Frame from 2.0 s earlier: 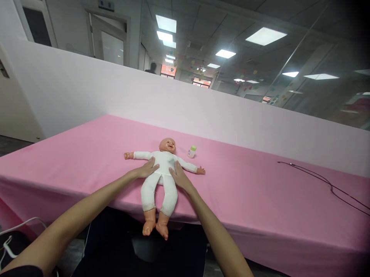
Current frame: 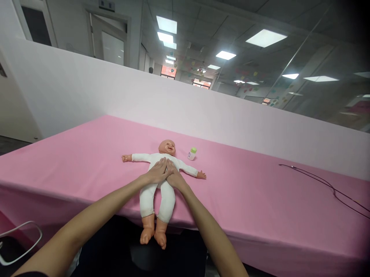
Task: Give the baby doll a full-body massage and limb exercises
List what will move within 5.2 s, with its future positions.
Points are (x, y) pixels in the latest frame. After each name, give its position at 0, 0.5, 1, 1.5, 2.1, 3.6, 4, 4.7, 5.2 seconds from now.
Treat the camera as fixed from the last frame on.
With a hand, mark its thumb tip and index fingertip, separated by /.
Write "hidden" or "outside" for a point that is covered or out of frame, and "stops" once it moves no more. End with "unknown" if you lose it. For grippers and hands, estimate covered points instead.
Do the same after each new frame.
left hand: (172, 170)/(169, 160) (152, 174)/(152, 167) (149, 249)/(151, 229) (135, 206)/(140, 201) (148, 171)/(150, 170) (131, 209)/(133, 201) (156, 165)/(157, 166) (137, 186)/(137, 189) (144, 190)/(144, 189)

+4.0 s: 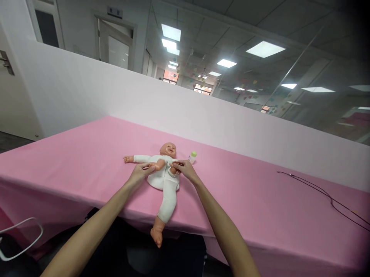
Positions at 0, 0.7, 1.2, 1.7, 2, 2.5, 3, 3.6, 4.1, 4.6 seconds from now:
left hand: (158, 167)/(158, 168) (139, 187)/(139, 190) (145, 191)/(146, 190) (145, 185)/(146, 185) (156, 169)/(156, 170) (130, 215)/(135, 210) (159, 176)/(159, 174) (141, 201)/(143, 199) (152, 181)/(152, 181) (141, 201)/(141, 203)
right hand: (173, 163)/(173, 167) (194, 154)/(194, 155) (189, 152)/(189, 155) (190, 152)/(190, 155) (177, 159)/(175, 164) (197, 158)/(198, 164) (177, 160)/(175, 163) (196, 156)/(195, 159) (187, 154)/(187, 160) (196, 156)/(197, 161)

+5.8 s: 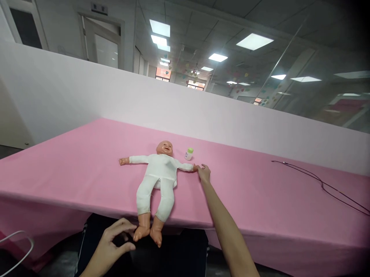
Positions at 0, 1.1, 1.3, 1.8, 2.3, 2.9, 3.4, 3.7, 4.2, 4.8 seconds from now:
left hand: (136, 242)/(137, 230) (140, 149)/(136, 151) (152, 146)/(149, 146) (150, 147)/(149, 151) (149, 147)/(148, 150) unknown
right hand: (196, 164)/(198, 164) (188, 223)/(187, 210) (189, 194)/(185, 185) (191, 185)/(188, 179) (185, 192)/(182, 186) (188, 218)/(183, 207) (175, 174)/(173, 171) (180, 188)/(177, 181) (185, 195)/(180, 186) (191, 219)/(183, 205)

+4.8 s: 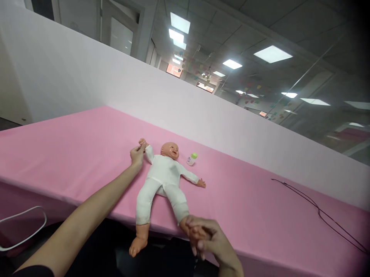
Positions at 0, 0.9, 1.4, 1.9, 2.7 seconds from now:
left hand: (146, 143)/(145, 151) (146, 142)/(144, 151) (164, 157)/(161, 159) unknown
right hand: (192, 237)/(183, 218) (177, 226)/(174, 208) (173, 187)/(173, 179) (168, 257)/(165, 235) (177, 214)/(174, 200)

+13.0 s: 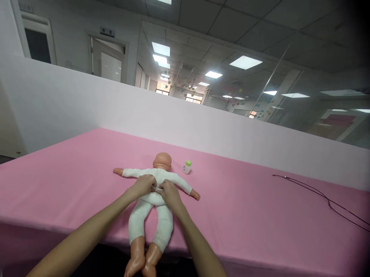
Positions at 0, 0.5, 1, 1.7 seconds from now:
right hand: (160, 190)/(157, 192) (159, 195)/(157, 196) (160, 200)/(156, 203) (164, 175)/(162, 174)

